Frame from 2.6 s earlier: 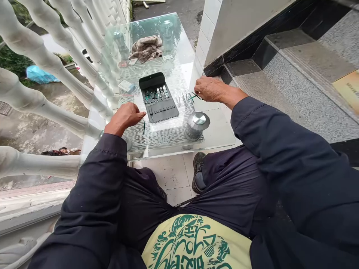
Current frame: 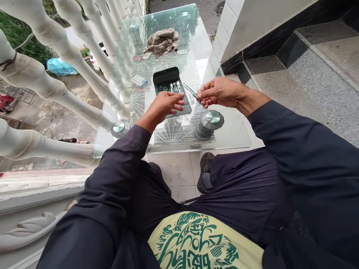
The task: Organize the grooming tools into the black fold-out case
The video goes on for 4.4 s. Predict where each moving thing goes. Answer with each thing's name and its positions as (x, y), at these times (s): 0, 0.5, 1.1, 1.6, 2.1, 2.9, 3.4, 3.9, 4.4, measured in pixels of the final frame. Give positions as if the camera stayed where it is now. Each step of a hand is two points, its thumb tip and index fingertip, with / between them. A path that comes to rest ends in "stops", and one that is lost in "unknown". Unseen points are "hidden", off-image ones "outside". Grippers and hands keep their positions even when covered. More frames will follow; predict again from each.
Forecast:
green-handled nail file: (190, 89) (182, 98) (171, 96) (169, 101) (176, 111) stops
thin green and silver pick: (191, 93) (193, 89) (206, 90) (215, 90) stops
left hand: (190, 94)/(183, 100) (182, 92)/(178, 93) (169, 88)/(166, 90) (172, 98)/(167, 96) (164, 94)/(159, 94) (166, 103)/(162, 100) (167, 113)/(162, 106) (165, 115)/(161, 108) (164, 111)/(164, 110)
right hand: (192, 101)/(199, 98) (190, 100)/(200, 97) (211, 88)/(213, 89) (175, 107)/(167, 106) (183, 115)/(179, 118) (184, 122)/(181, 125) (180, 117)/(178, 120) (179, 116)/(177, 117) (177, 116)/(180, 117)

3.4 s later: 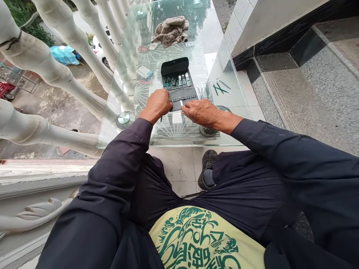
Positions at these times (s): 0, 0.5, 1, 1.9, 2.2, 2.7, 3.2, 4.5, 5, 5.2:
flat green and silver manicure tool: (221, 89) (221, 89) (221, 89) (221, 89) (221, 89) (221, 89) (221, 85) (195, 86) (183, 89) (182, 90)
left hand: (173, 106)/(169, 98) (171, 108)/(168, 100) (170, 104)/(170, 103) (169, 104)/(170, 103) (168, 105)/(169, 104) (168, 105)/(168, 104) (168, 104)/(168, 105) (169, 107)/(170, 105) stops
right hand: (186, 111)/(184, 114) (185, 110)/(183, 111) (183, 110)/(185, 111) (181, 108)/(182, 109) (199, 87)/(199, 88) (216, 93)/(220, 91) (216, 94)/(220, 90) (190, 82)/(195, 85) (188, 81)/(184, 88) (185, 83)/(181, 89)

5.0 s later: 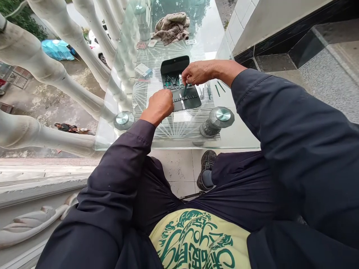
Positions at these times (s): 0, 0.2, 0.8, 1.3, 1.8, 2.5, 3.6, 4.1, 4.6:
flat green and silver manicure tool: (185, 90) (183, 91) (183, 94) (184, 99) stops
slim green manicure tool: (209, 93) (209, 93) hidden hidden hidden hidden (192, 107) (189, 105) (187, 102)
right hand: (189, 81)/(184, 88) (185, 83)/(181, 88) (181, 91)/(178, 91) (181, 92)/(176, 92) (184, 95)/(177, 96) (206, 100)/(210, 94) (192, 116)/(195, 115) (189, 112)/(190, 109) (183, 109)/(185, 108)

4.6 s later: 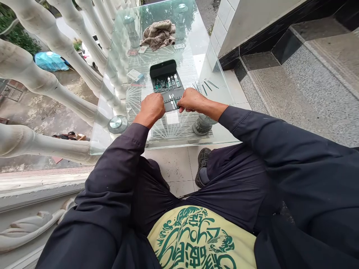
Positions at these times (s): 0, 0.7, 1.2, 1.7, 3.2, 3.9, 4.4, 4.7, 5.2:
green-handled cuticle pusher: (204, 89) (204, 89) (204, 89) (202, 85) (179, 106) (179, 103) stops
right hand: (174, 110)/(176, 109) (210, 92)/(209, 90) unknown

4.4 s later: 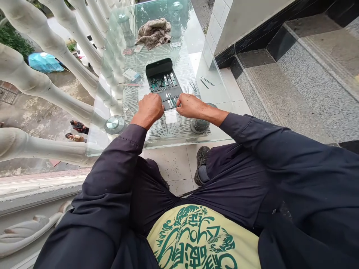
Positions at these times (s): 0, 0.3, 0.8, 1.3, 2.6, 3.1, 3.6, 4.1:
right hand: (179, 109)/(175, 109) (180, 109)/(176, 106) (180, 109)/(177, 105) (179, 108)/(177, 111) (182, 111)/(178, 109) (179, 109)/(175, 109) (174, 110)/(173, 109) (200, 87)/(199, 88)

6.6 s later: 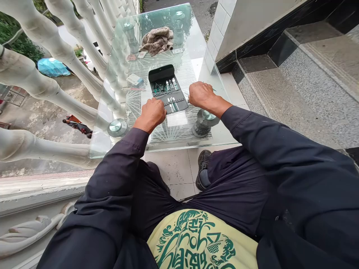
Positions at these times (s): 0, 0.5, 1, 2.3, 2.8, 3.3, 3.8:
thin dark green pick: (205, 89) (205, 89) (205, 89) (202, 88) (198, 88) (186, 100) (183, 107)
left hand: (164, 111)/(162, 110) (163, 111)/(161, 112) (162, 109)/(160, 111) (159, 104)/(153, 107) (157, 104)/(153, 107) (160, 104)/(158, 106) (163, 106)/(161, 109)
right hand: (177, 100)/(181, 92) (192, 103)/(192, 98) (210, 90)/(212, 86) (204, 96)/(206, 94) (202, 91)/(200, 96) (183, 108)/(185, 106) (180, 114)/(187, 110)

